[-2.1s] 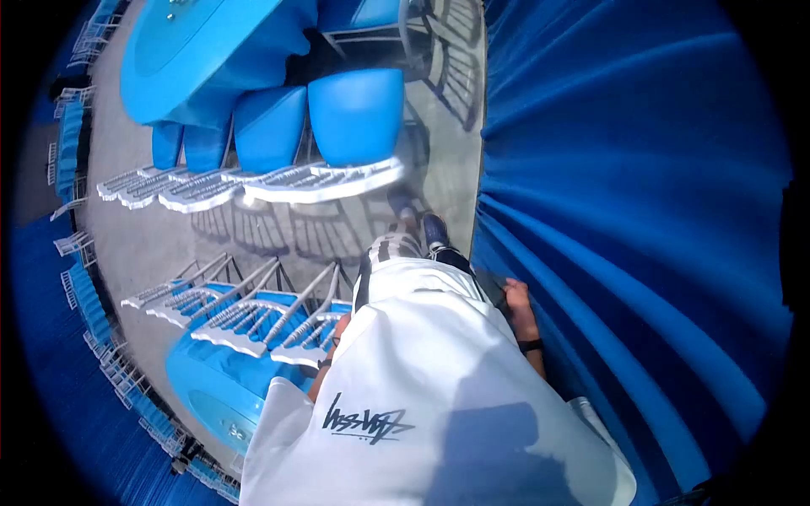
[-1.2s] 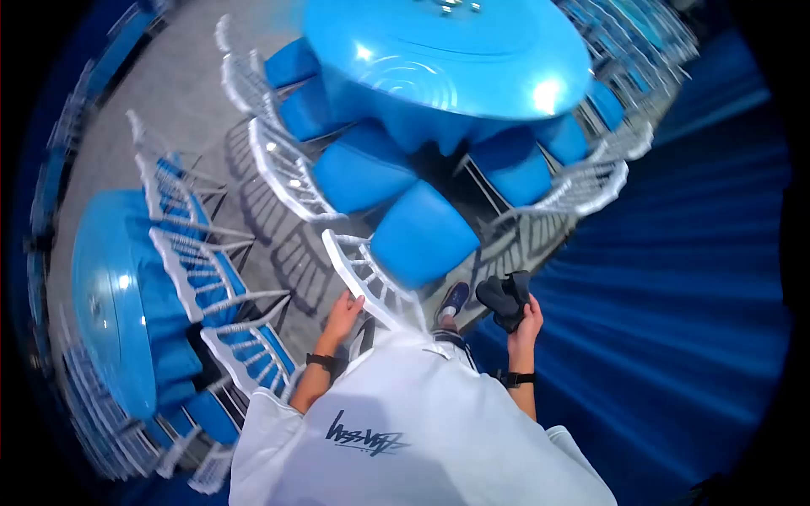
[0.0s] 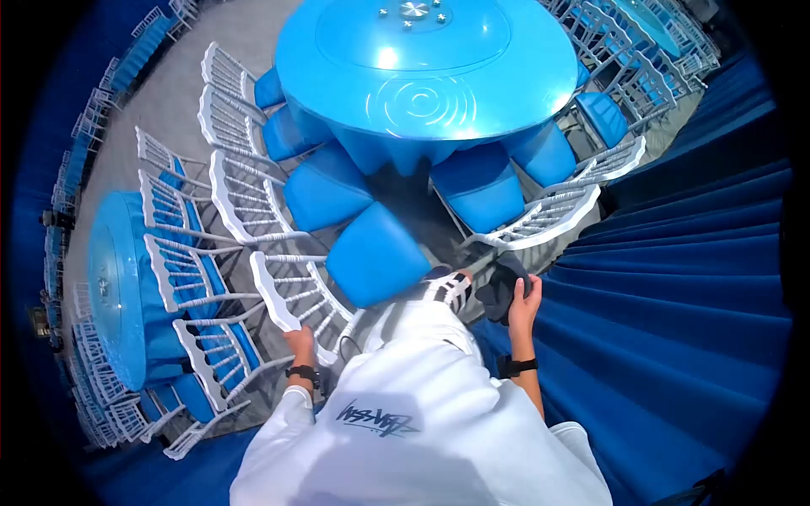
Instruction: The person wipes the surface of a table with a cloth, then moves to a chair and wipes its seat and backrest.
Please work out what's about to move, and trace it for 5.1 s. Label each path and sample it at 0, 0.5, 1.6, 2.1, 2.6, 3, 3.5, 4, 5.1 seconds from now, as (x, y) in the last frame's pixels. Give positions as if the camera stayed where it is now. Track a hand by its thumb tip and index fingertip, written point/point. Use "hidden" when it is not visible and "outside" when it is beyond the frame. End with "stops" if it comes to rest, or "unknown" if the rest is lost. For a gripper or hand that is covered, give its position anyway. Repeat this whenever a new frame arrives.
blue cloth with dark edging: (501, 286) (465, 231) (517, 217) (514, 229) (513, 227) (511, 220) (504, 150) (518, 159) (510, 186)
left hand: (306, 327)/(288, 331) (306, 328)/(287, 337) (349, 207)/(338, 193) (362, 316)/(342, 314) (378, 327)/(370, 327) (375, 239)/(368, 232) (500, 140)/(508, 136) (509, 148)/(514, 147) (493, 163)/(496, 165)
right hand: (515, 279)/(521, 276) (475, 224)/(480, 220) (514, 214)/(530, 210) (516, 229)/(526, 226) (514, 228)/(524, 219) (513, 212)/(521, 210) (519, 152)/(515, 151) (520, 174)/(534, 156) (532, 211)/(529, 209)

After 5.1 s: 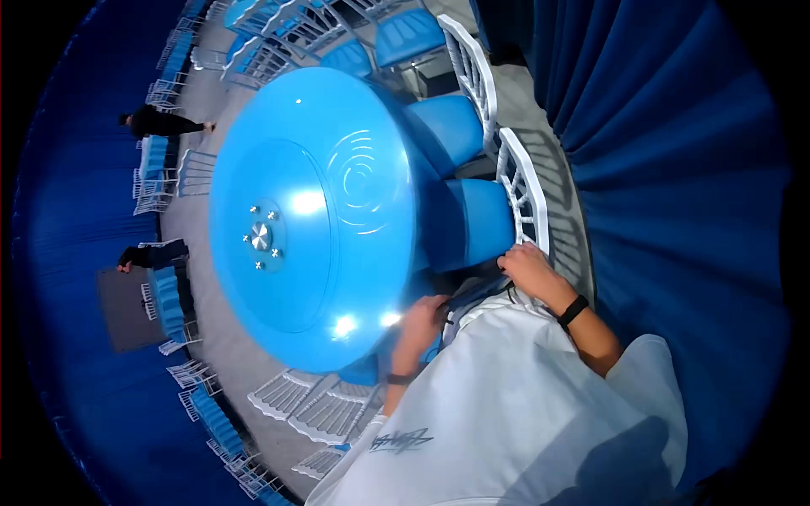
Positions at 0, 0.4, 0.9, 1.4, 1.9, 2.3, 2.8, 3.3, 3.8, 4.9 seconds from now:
blue cloth with dark edging: (473, 293) (417, 302) (337, 284) (366, 270) (347, 242) (330, 200) (332, 196) (333, 199) (341, 184) (327, 204)
left hand: (443, 309)/(447, 303) (387, 333)/(394, 325) (336, 289)/(327, 278) (375, 289)/(361, 275) (350, 239)/(335, 229) (333, 194)/(321, 189) (336, 193)/(324, 185) (337, 201)/(325, 191) (355, 249)/(342, 235) (356, 251)/(346, 240)
right hand: (509, 270)/(506, 271) (443, 287)/(435, 288) (338, 276)/(327, 264) (379, 288)/(364, 276) (351, 238)/(339, 229) (330, 194)/(322, 187) (335, 191)/(326, 182) (337, 192)/(326, 183) (337, 171)/(336, 163) (326, 203)/(327, 201)

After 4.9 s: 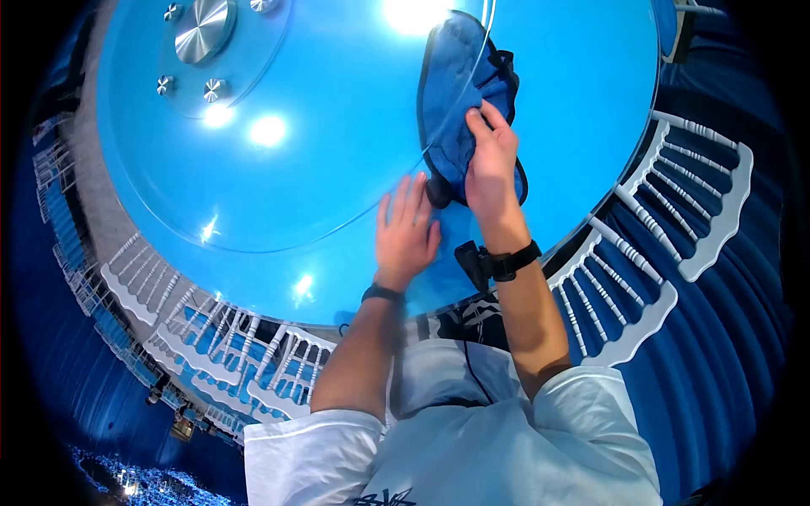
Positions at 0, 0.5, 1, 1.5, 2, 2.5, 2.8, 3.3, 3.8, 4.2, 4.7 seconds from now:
blue cloth with dark edging: (466, 108) (455, 109) (472, 147) (357, 125) (399, 47) (345, 226) (340, 304) (507, 238) (435, 170) (432, 155) (371, 216)
round glass turntable: (205, 28) (205, 28) (205, 28) (205, 28) (205, 28) (205, 28) (205, 28) (205, 28) (222, 54) (230, 53) (229, 63)
left hand: (433, 225)/(427, 188) (434, 226)/(425, 195) (432, 226)/(423, 190) (427, 226)/(422, 193) (423, 233)/(412, 204) (344, 303)/(333, 291) (345, 333)/(329, 318) (287, 282)/(296, 267) (229, 267)/(240, 259) (235, 258)/(243, 258) (268, 257)/(276, 258)
right hand: (472, 108)/(464, 93) (448, 122)/(451, 110) (523, 134)/(510, 117) (402, 145)/(373, 126) (419, 63)/(396, 32) (374, 269)/(349, 251) (369, 335)/(350, 323) (510, 222)/(512, 211) (440, 148)/(433, 136) (423, 130)/(429, 126) (365, 205)/(372, 197)

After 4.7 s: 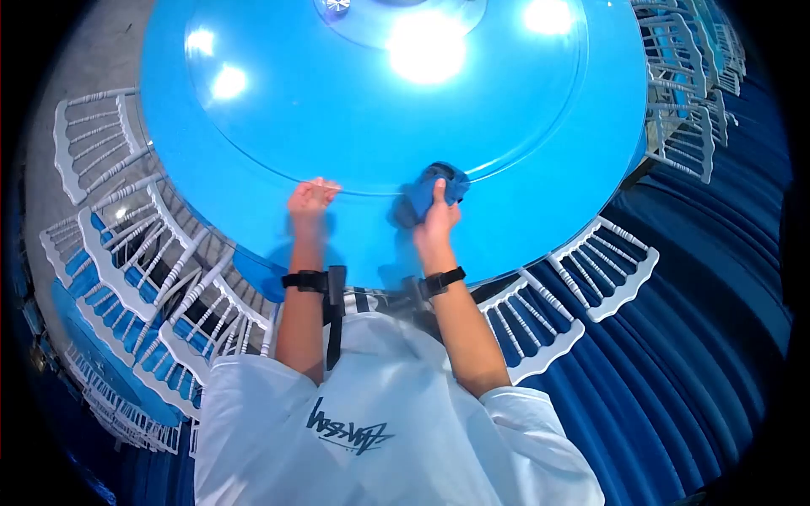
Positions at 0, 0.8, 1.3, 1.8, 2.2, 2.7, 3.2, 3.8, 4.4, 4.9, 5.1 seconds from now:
blue cloth with dark edging: (437, 190) (496, 172) (492, 182) (476, 179) (470, 182) (359, 198) (348, 210) (477, 287) (381, 343) (425, 377) (423, 382)
round glass turntable: (402, 13) outside outside outside outside outside stops
left hand: (320, 178)/(323, 183) (309, 158)/(309, 169) (341, 179)/(351, 178) (324, 165)/(329, 170) (423, 201)/(427, 194) (314, 219)/(314, 209) (378, 254)/(371, 230) (471, 313)/(475, 306) (407, 372)/(420, 369) (395, 391)/(398, 385) (398, 390)/(398, 386)
right hand: (443, 179)/(441, 177) (510, 157)/(508, 156) (508, 164)/(504, 163) (490, 164)/(489, 162) (485, 168)/(481, 166) (359, 184)/(362, 184) (378, 246)/(378, 237) (474, 312)/(478, 300) (416, 355)/(415, 335) (438, 375)/(447, 367) (440, 384)/(444, 374)

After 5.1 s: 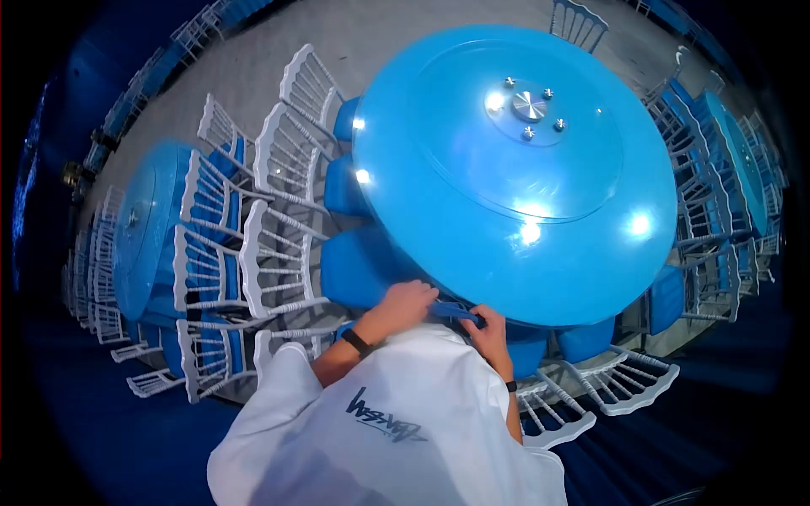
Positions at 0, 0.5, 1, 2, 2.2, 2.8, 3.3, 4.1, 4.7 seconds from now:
blue cloth with dark edging: (452, 311) (444, 304) (392, 172) (386, 132) (390, 134) (422, 217) (478, 281) (498, 293) (505, 287)
left hand: (426, 310)/(431, 301) (426, 299)/(429, 289) (379, 182)/(372, 171) (371, 136)/(372, 125) (375, 144)/(376, 132) (411, 255)/(429, 228) (454, 314)/(483, 316) (470, 322)/(494, 324) (476, 302)/(503, 295)
right hand: (464, 320)/(472, 314) (462, 315)/(462, 303) (416, 194)/(408, 176) (374, 148)/(370, 136) (375, 159)/(371, 144) (423, 262)/(418, 242) (468, 342)/(477, 318) (463, 398)/(472, 393) (508, 320)/(524, 309)

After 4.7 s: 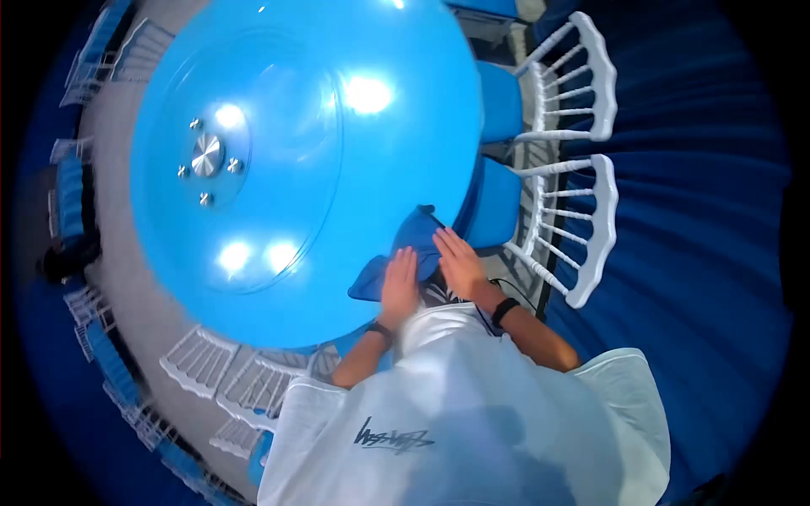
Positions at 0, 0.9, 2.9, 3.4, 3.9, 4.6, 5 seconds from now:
blue cloth with dark edging: (405, 253) (433, 118) hidden (433, 113) (394, 264) (401, 303) (493, 336)
left hand: (417, 284)/(415, 253) (441, 133)/(440, 109) unknown
right hand: (444, 262)/(437, 238) (436, 120)/(444, 94) unknown

